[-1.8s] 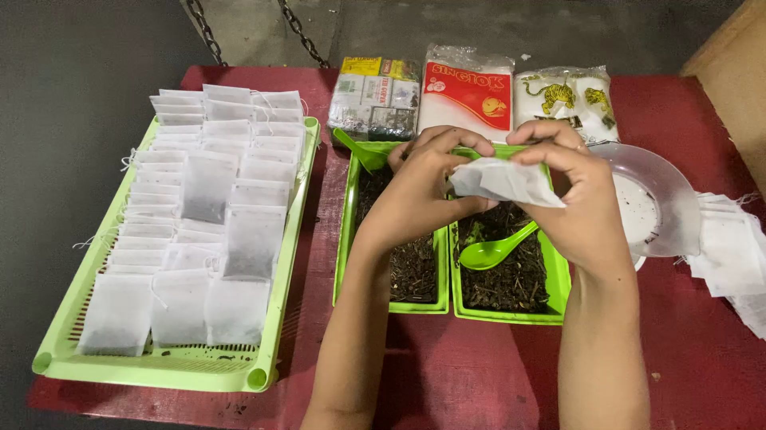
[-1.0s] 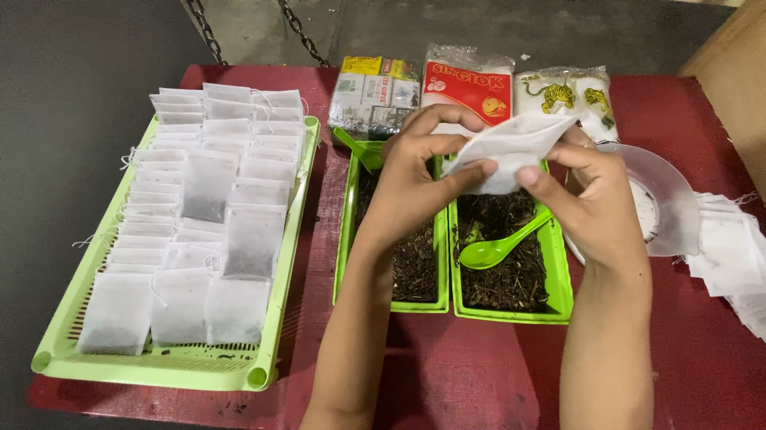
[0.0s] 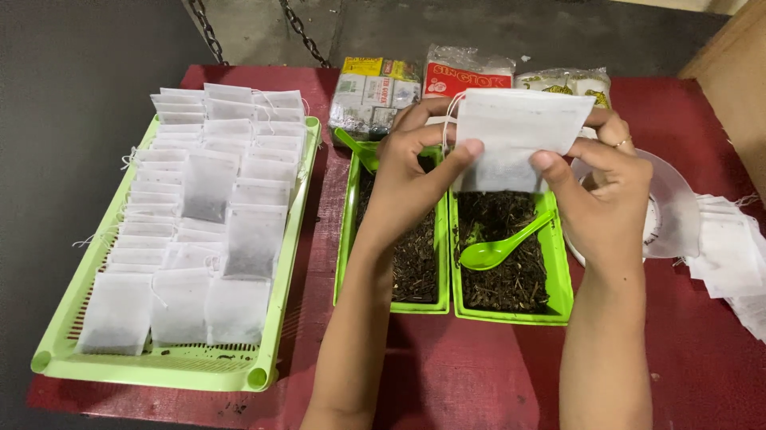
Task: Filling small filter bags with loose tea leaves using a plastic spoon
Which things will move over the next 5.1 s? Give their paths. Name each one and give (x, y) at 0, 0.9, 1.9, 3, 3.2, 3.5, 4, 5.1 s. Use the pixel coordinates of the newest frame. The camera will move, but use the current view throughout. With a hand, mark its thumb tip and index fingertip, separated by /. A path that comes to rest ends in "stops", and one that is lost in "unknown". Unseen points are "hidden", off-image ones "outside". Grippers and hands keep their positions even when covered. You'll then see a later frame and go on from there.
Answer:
white filter bag: (515, 141) (501, 132) (496, 137) (495, 133) (494, 142) (483, 169) (487, 164) (651, 172)
left hand: (476, 142)/(481, 146) (492, 164)/(479, 158) (477, 154)/(467, 160) (482, 161)/(479, 151) (480, 162)/(475, 163) (474, 164)/(467, 171) (464, 157)/(454, 159) (625, 154)/(618, 157)
right hand: (537, 150)/(541, 140) (518, 157)/(523, 113) (503, 157)/(506, 138) (514, 157)/(519, 139) (519, 155)/(521, 141) (511, 170)/(511, 159) (528, 154)/(528, 147) (711, 169)/(714, 169)

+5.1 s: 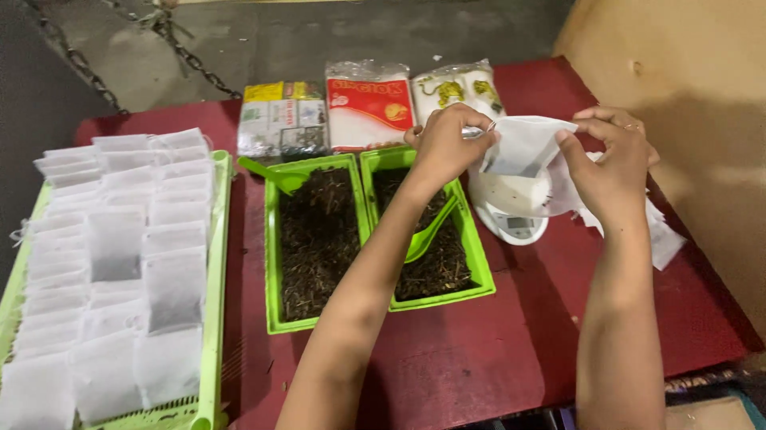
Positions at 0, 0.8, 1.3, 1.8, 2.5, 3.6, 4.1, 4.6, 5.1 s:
white filter bag: (524, 146) (526, 155) (524, 156) (524, 156) (527, 159) (457, 140) (285, 142) (76, 188) (17, 193)
left hand: (497, 135)/(493, 139) (502, 138)/(502, 131) (503, 141)/(506, 138) (508, 133)/(506, 115) (510, 134)/(506, 126) (432, 123)/(430, 116) (262, 127)/(254, 119) (36, 168)/(41, 168) outside
right hand: (561, 135)/(565, 135) (567, 155)/(569, 143) (571, 160)/(571, 148) (560, 150)/(564, 131) (560, 147)/(561, 138) (490, 122)/(491, 120) (319, 120)/(321, 109) (124, 153)/(124, 150) (72, 166)/(75, 165)

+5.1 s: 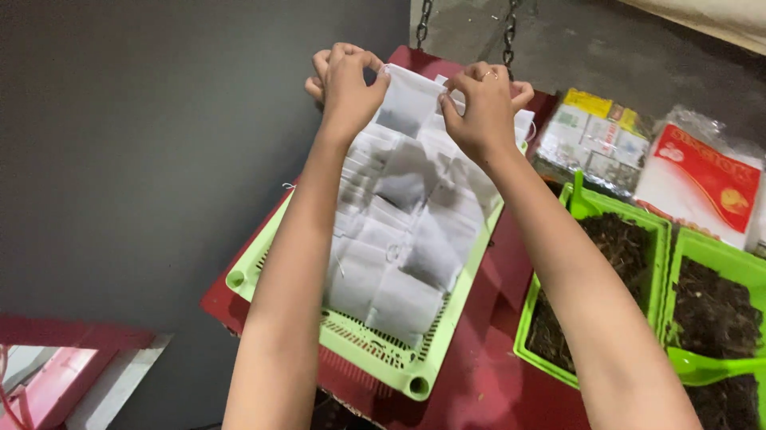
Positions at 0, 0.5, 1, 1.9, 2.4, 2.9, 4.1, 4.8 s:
white filter bag: (408, 102) (401, 98) (442, 110) stops
left hand: (385, 75)/(383, 78) (376, 73)/(380, 73) (425, 77)/(431, 84) outside outside outside outside outside
right hand: (445, 98)/(445, 97) (432, 89)/(433, 82) (484, 104)/(474, 104) outside outside outside outside outside

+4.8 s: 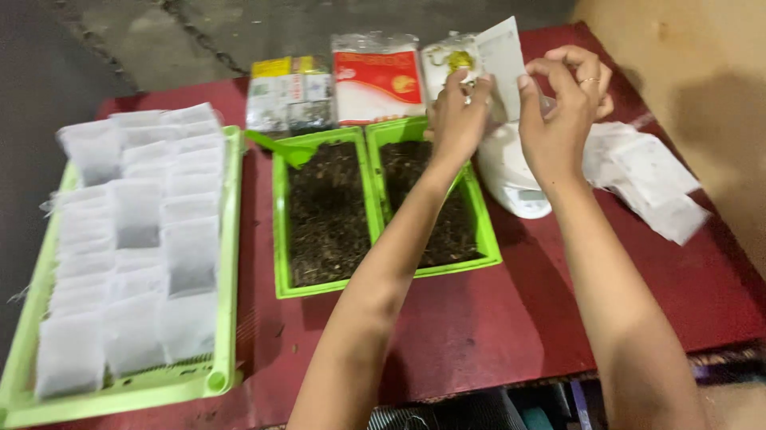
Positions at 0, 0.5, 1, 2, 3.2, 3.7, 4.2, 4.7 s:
white filter bag: (502, 67) (375, 107) (377, 136) (399, 153) (376, 168) (379, 164) (379, 150) (377, 133)
left hand: (486, 77)/(466, 71) (359, 107)/(362, 114) (350, 130)/(346, 120) (351, 153)/(347, 124) (363, 147)/(364, 146) (362, 138)/(360, 137) (357, 139)/(354, 128) (384, 151)/(359, 126)
right hand: (524, 81)/(524, 72) (403, 114)/(410, 105) (409, 119)/(413, 120) (395, 140)/(402, 137) (399, 156)/(379, 139) (388, 159)/(377, 140) (396, 135)/(388, 129) (396, 126)/(390, 113)

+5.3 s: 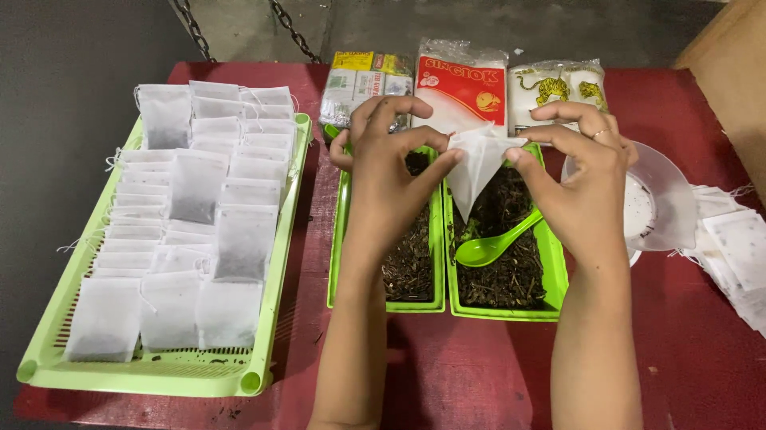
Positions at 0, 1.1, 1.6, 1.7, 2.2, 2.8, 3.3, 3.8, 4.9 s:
white filter bag: (478, 167) (486, 178) (480, 174) (478, 170) (474, 158) (466, 154) stops
green plastic spoon: (494, 244) (494, 244) (494, 244) (494, 244) (494, 244) (497, 240) (499, 195) (497, 211) (505, 237)
left hand: (463, 155)/(450, 156) (477, 161)/(468, 158) (493, 201)/(490, 181) (472, 193)/(486, 178) (457, 188)/(458, 160) (449, 180)/(445, 162) (441, 179)/(441, 154) (441, 180)/(444, 154) (435, 183)/(442, 151)
right hand: (508, 151)/(517, 141) (514, 152)/(513, 143) (504, 163)/(501, 153) (505, 162)/(505, 149) (529, 187)/(524, 167) (526, 216)/(515, 216) (514, 179)/(520, 192) (511, 201)/(499, 201) (512, 198)/(524, 208)

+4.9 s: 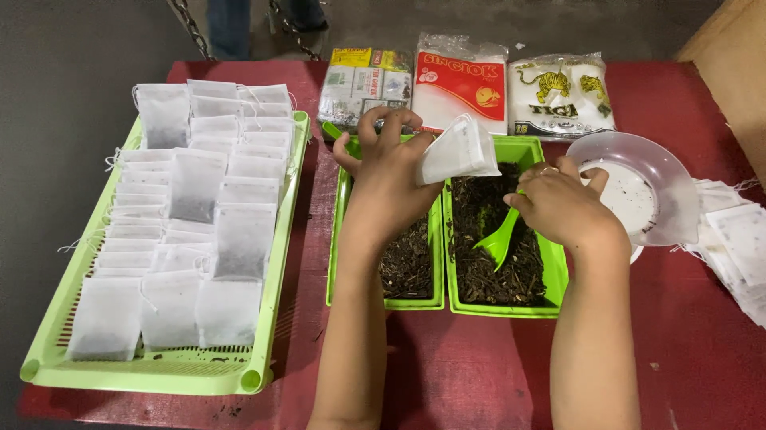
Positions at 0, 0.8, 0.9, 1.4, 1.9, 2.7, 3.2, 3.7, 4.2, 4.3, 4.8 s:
white filter bag: (460, 152) (446, 170) (443, 174) (477, 181) (473, 150) (436, 126) (449, 130) (482, 142) (493, 140) (494, 140) (520, 118)
green plastic spoon: (503, 234) (533, 178) (539, 171) (535, 162) (536, 130) (514, 224) (504, 242) stops
left hand: (431, 180)/(438, 148) (410, 194)/(412, 184) (407, 195)/(408, 190) (459, 213)/(445, 191) (476, 181)/(453, 154) (438, 158)/(414, 147) (451, 163)/(428, 144) (487, 198)/(458, 152) (482, 189)/(470, 154) (480, 189)/(463, 165) (475, 173)/(472, 167)
right hand: (511, 195)/(523, 205) (592, 142)/(573, 147) (616, 128)/(606, 148) (596, 128)/(585, 142) (623, 172)/(605, 131) (542, 185)/(545, 198) (541, 203)/(540, 214) (511, 147)/(514, 138) (524, 142)/(530, 134) (527, 140)/(536, 133) (516, 152)/(516, 137)

